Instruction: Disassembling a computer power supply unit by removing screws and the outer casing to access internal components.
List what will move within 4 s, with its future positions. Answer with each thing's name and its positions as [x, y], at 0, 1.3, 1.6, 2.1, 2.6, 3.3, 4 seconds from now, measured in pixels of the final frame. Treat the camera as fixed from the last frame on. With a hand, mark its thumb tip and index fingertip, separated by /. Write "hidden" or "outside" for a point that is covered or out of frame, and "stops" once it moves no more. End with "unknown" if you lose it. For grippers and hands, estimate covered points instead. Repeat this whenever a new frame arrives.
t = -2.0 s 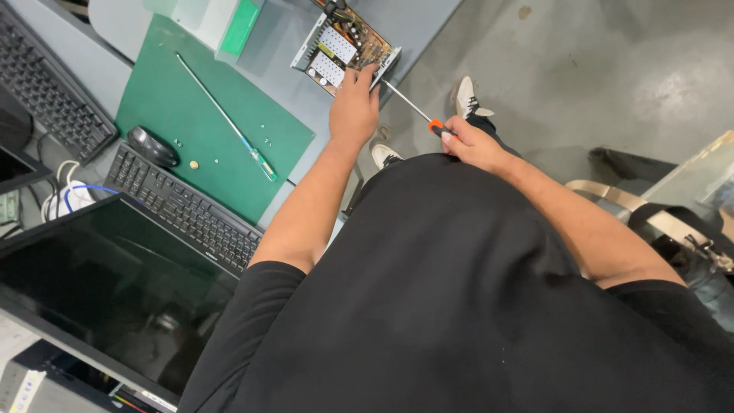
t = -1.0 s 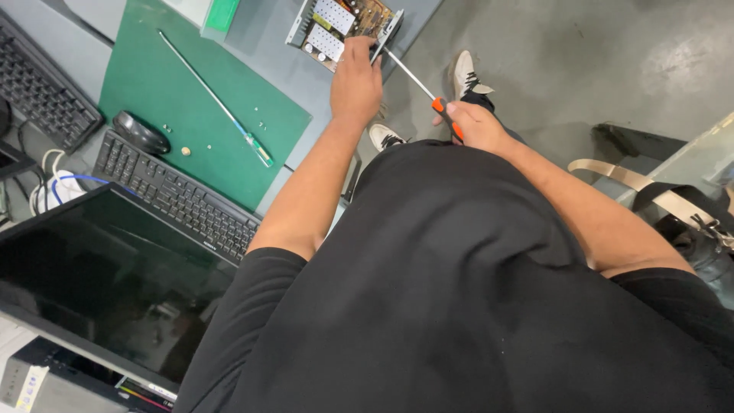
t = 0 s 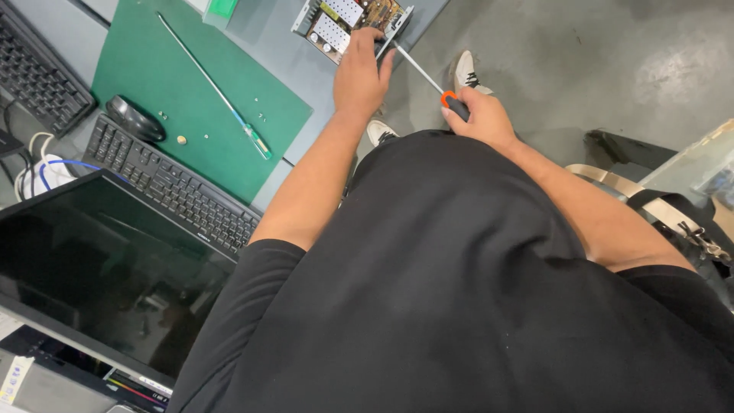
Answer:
right hand: [447, 111]/[460, 114] [448, 105]/[454, 102] [448, 107]/[459, 103] [444, 93]/[443, 126] [455, 97]/[452, 116] [446, 100]/[451, 101] [447, 106]/[446, 115]

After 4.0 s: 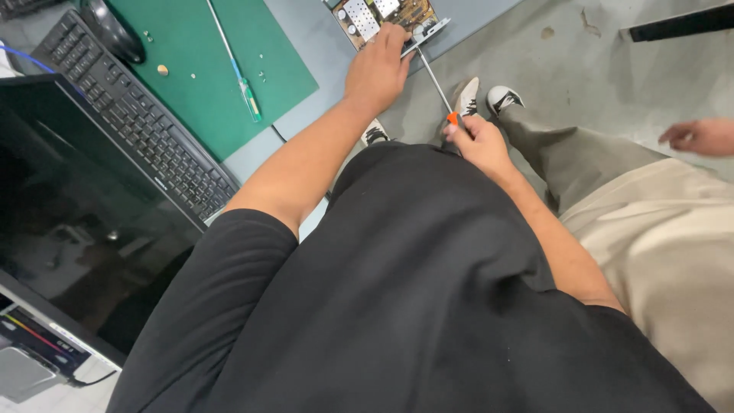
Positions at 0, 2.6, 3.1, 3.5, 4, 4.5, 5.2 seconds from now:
orange and black screwdriver: [452, 117] [464, 112] [464, 115] [466, 116] [476, 124] [464, 136] [446, 118]
right hand: [451, 128]/[446, 136] [470, 134]/[476, 118] [470, 137]/[477, 121] [473, 140]/[481, 124] [481, 146]/[490, 133] [469, 158]/[478, 144] [449, 131]/[448, 129]

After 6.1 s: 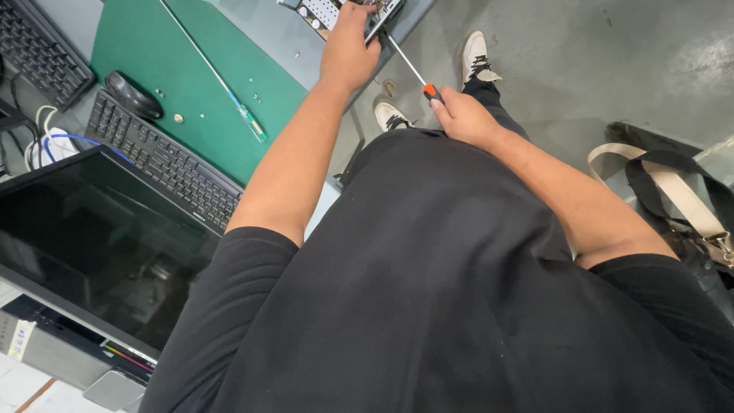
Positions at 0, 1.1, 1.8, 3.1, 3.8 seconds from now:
left hand: [371, 41]/[372, 10] [374, 38]/[373, 11] [372, 40]/[371, 12] [372, 37]/[370, 6] [386, 51]/[381, 43]
right hand: [434, 102]/[445, 112] [445, 92]/[445, 100] [437, 98]/[442, 99] [438, 98]/[446, 97] [442, 102]/[452, 91]

